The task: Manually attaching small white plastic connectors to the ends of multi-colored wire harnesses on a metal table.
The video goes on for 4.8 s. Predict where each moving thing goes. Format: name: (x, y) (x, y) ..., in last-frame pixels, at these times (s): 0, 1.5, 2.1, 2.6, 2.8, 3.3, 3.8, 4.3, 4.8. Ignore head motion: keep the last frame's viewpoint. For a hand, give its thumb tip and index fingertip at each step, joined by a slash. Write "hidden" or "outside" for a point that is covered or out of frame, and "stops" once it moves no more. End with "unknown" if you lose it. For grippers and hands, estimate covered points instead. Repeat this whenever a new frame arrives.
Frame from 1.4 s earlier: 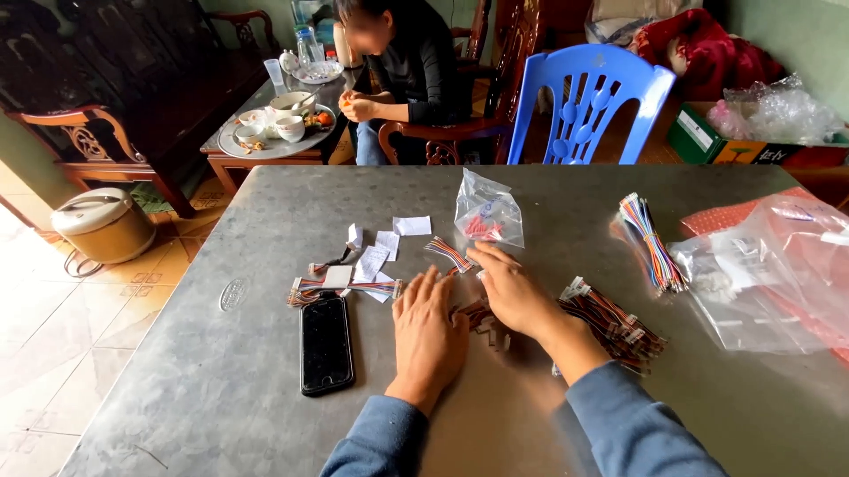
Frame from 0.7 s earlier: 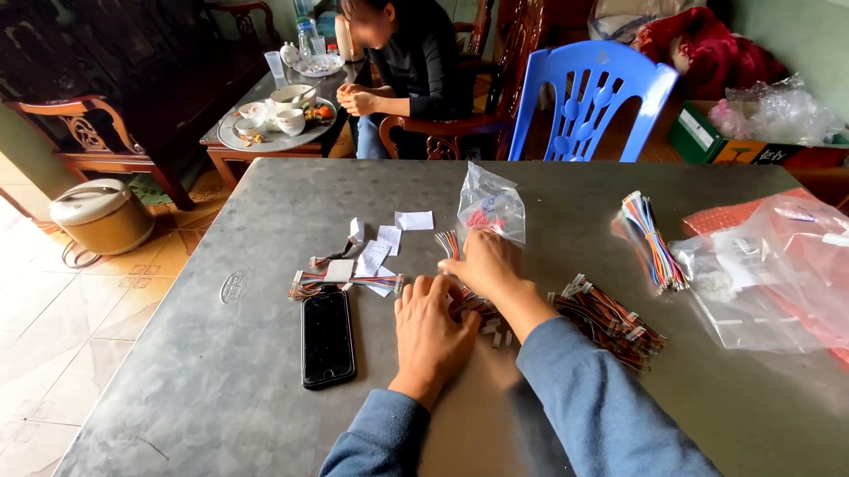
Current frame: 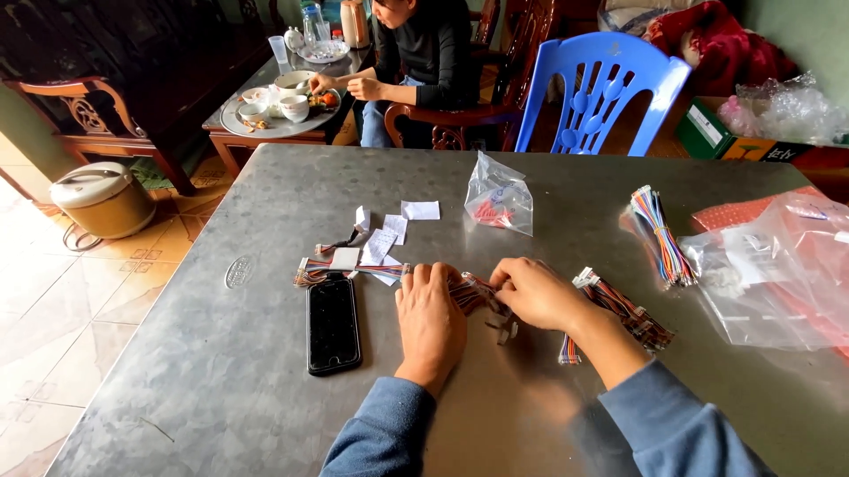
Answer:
multi-colored wire harness: (488, 293) (535, 290) (556, 280) (548, 297) (535, 295) (536, 297) (534, 293) (540, 292) (545, 291)
small white plastic connector: hidden hidden hidden (499, 288) (499, 289) (503, 294) (506, 295) stops
left hand: (442, 292)/(456, 285) (523, 321)/(512, 323) (516, 325)/(506, 327) (496, 289)/(501, 280) (498, 292)/(502, 279) (504, 296)/(507, 286) (506, 297)/(512, 288) (511, 297)/(516, 296) (512, 305)/(517, 285)
right hand: (503, 294)/(496, 292) (515, 292)/(516, 299) (540, 290)/(548, 293) (521, 299)/(531, 300) (511, 304)/(519, 305) (511, 311)/(519, 311) (513, 305)/(517, 308) (516, 303)/(523, 305) (521, 307)/(531, 306)

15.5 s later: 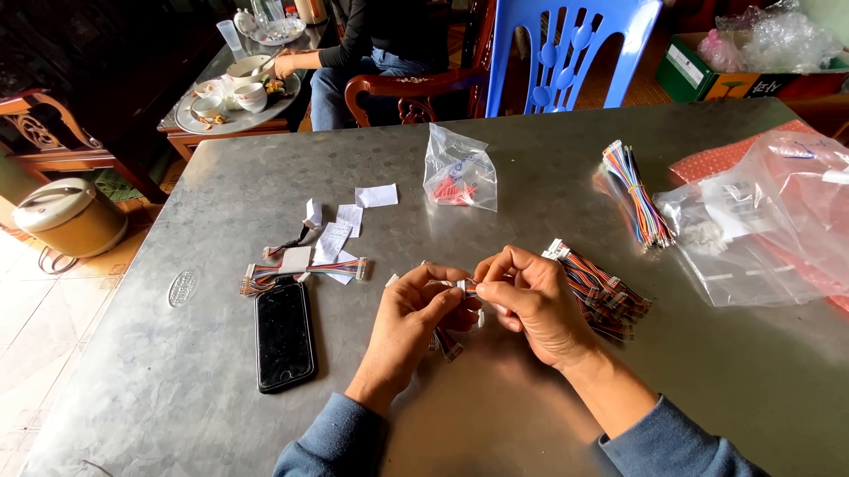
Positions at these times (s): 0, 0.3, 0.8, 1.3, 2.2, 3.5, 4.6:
multi-colored wire harness: (490, 285) (488, 287) (488, 288) (539, 297) (568, 275) stops
multi-colored wire harness: (447, 343) (447, 343) (447, 343) (447, 343) (450, 323) (496, 268) (489, 270)
small white plastic connector: (462, 285) (461, 286) (464, 287) (513, 285) (547, 252) stops
left hand: (461, 293)/(468, 280) (462, 292)/(469, 280) (462, 292)/(472, 277) (440, 298)/(427, 285) (418, 283)/(414, 288) (496, 333)/(464, 319) (449, 278)/(454, 262)
right hand: (474, 289)/(488, 290) (475, 297)/(487, 296) (466, 297)/(479, 294) (542, 267)/(548, 261) (471, 333)/(469, 334) (490, 258)/(493, 267) (469, 285)/(473, 284)

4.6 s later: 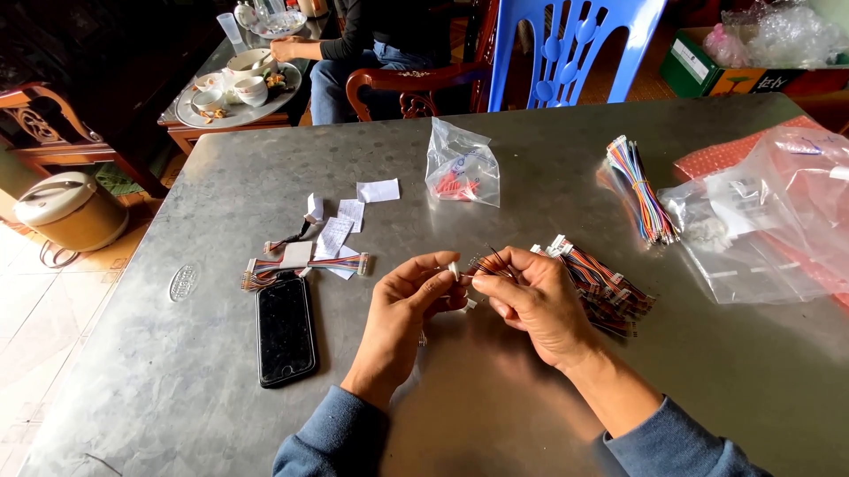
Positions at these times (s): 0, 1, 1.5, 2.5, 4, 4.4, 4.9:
small white plastic connector: (454, 270) (453, 275) (462, 278) stops
left hand: (451, 274)/(456, 257) (452, 277)/(461, 268) (462, 276)/(465, 276) (462, 289)/(470, 266) (464, 290)/(472, 268) (467, 280)/(472, 276) (465, 290)/(472, 269)
right hand: (470, 281)/(475, 280) (467, 287)/(469, 287) (460, 294)/(464, 289) (468, 291)/(476, 287) (474, 296)/(485, 293) (470, 299)/(476, 292) (474, 288)/(483, 286)

